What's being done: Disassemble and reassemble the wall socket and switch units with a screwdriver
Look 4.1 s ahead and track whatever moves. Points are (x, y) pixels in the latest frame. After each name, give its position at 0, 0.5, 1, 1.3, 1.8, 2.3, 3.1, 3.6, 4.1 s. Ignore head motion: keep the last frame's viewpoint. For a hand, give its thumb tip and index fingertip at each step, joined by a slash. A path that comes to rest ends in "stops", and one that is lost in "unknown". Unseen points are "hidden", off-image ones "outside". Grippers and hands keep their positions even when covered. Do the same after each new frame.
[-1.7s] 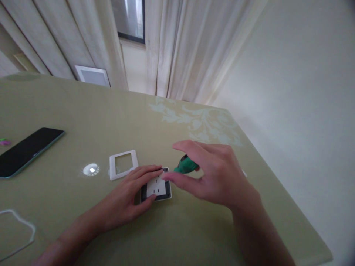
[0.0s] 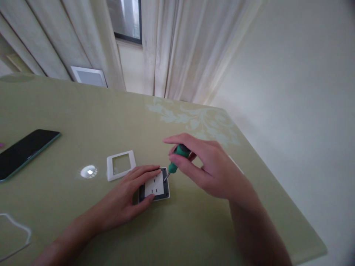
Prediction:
right hand: (176, 158)/(170, 149) (169, 162)/(178, 156) (170, 172)/(168, 154) (169, 161)/(180, 155) (163, 162)/(171, 156) (167, 160)/(175, 153) (169, 171)/(167, 159) (171, 164)/(172, 156) (172, 162)/(173, 152)

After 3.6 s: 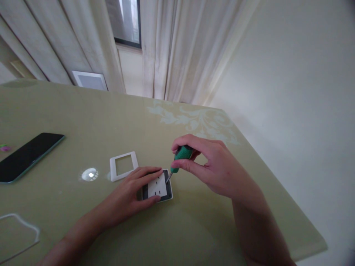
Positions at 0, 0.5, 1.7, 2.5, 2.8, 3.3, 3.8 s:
green-handled screwdriver: (178, 161) (179, 159) (212, 171) (229, 204) (248, 235) (265, 245) (252, 218)
wall socket unit: (157, 186) (157, 186) (157, 186) (157, 186) (160, 185) (193, 198) (232, 184)
white socket cover frame: (124, 166) (124, 166) (124, 166) (138, 177) (162, 202) (213, 229) (263, 215)
left hand: (157, 195)/(164, 171) (157, 195)/(164, 172) (157, 205)/(163, 172) (145, 180)/(147, 158) (160, 207)/(168, 180) (200, 225)/(205, 199) (251, 210)/(250, 193)
right hand: (172, 162)/(173, 155) (173, 161)/(174, 151) (209, 145)/(215, 146) (235, 164)/(229, 163) (260, 205)/(251, 202) (284, 219)/(271, 213) (281, 208)/(270, 199)

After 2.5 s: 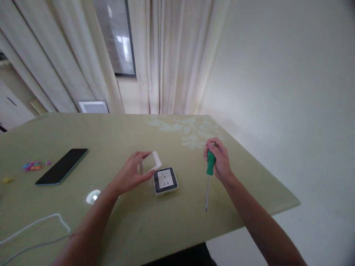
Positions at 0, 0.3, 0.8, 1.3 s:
green-handled screwdriver: (210, 169) (231, 195) (246, 202) (241, 192)
wall socket unit: (165, 180) (165, 179) (193, 185) (222, 170)
white socket cover frame: (150, 163) (169, 178) (209, 192) (244, 181)
left hand: (154, 170)/(153, 155) (168, 189)/(170, 170) (199, 198)/(200, 180) (236, 183)/(233, 170)
right hand: (208, 142)/(208, 145) (234, 171)/(232, 174) (253, 178)/(248, 180) (258, 178)/(250, 174)

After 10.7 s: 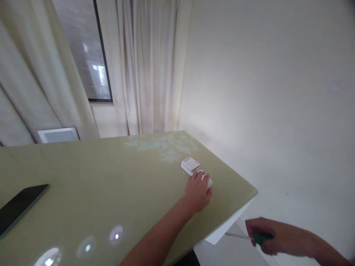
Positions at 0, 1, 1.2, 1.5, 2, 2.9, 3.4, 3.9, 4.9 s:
green-handled screwdriver: hidden (184, 161) (163, 167) (141, 171) (143, 169) (139, 181) (148, 165) (145, 181) (158, 157)
wall socket unit: (205, 180) (159, 191) (127, 189) (114, 188) (113, 188) (113, 188) (113, 188) (112, 190) (130, 188)
white socket cover frame: (205, 179) (158, 187) (126, 185) (113, 184) (105, 171) stops
wall switch unit: (190, 166) (178, 171) (158, 179) (137, 183) (136, 183) (136, 183) (142, 183) (149, 182) (162, 165)
white switch cover frame: (190, 164) (179, 170) (159, 178) (137, 182) (137, 184) (135, 175) (144, 161) (141, 150) (141, 150)
left hand: (212, 189)/(211, 179) (153, 206)/(164, 181) (117, 203)/(133, 182) (105, 201)/(122, 180) (99, 187)/(111, 168) (114, 185)/(118, 178) (138, 193)/(144, 177) (113, 201)/(123, 183) (135, 193)/(139, 182)

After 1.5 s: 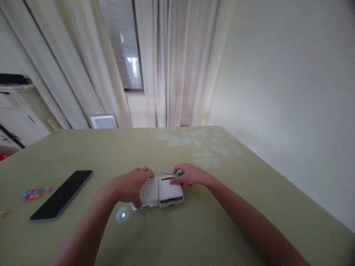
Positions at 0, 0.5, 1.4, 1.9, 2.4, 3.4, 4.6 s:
green-handled screwdriver: (174, 174) (176, 172) (172, 188) (180, 166) (179, 190) (197, 162) (178, 159)
wall socket unit: (146, 193) (146, 195) (146, 195) (146, 195) (145, 196) (164, 198) (163, 201)
white socket cover frame: (146, 191) (137, 172) stops
wall switch unit: (170, 191) (169, 190) (169, 190) (176, 191) (185, 193) (203, 177) (200, 185)
white switch cover frame: (170, 188) (169, 190) (170, 185) (179, 164) (184, 158) stops
left hand: (137, 205)/(153, 181) (132, 187)/(142, 164) (147, 188)/(149, 177) (172, 204)/(177, 181) (145, 206)/(154, 183) (168, 204)/(171, 186) (164, 194)/(166, 189)
right hand: (169, 184)/(174, 180) (171, 182)/(174, 179) (171, 204)/(165, 179) (177, 174)/(176, 160) (182, 211)/(172, 184) (193, 167)/(190, 163) (168, 165)/(169, 146)

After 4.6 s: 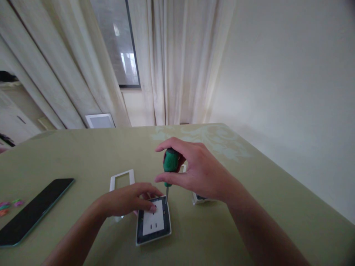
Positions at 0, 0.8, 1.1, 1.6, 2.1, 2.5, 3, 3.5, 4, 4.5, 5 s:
green-handled screwdriver: (169, 171) (165, 173) (162, 173) (164, 177) (162, 178) (165, 178) (165, 177) (163, 178) (164, 178) (161, 182) (163, 179)
wall socket unit: (154, 220) (151, 210) stops
left hand: (156, 210)/(160, 200) (154, 197)/(156, 193) (154, 198)/(154, 195) (154, 212)/(159, 196) (156, 210)/(162, 191) stops
right hand: (155, 180)/(157, 154) (154, 181)/(154, 161) (151, 184)/(152, 167) (156, 186)/(154, 177) (158, 179)/(159, 173) (155, 169)/(164, 170) (158, 166)/(161, 167) (158, 169)/(156, 164) (156, 168)/(161, 166) (152, 175)/(155, 173) (157, 174)/(158, 169)

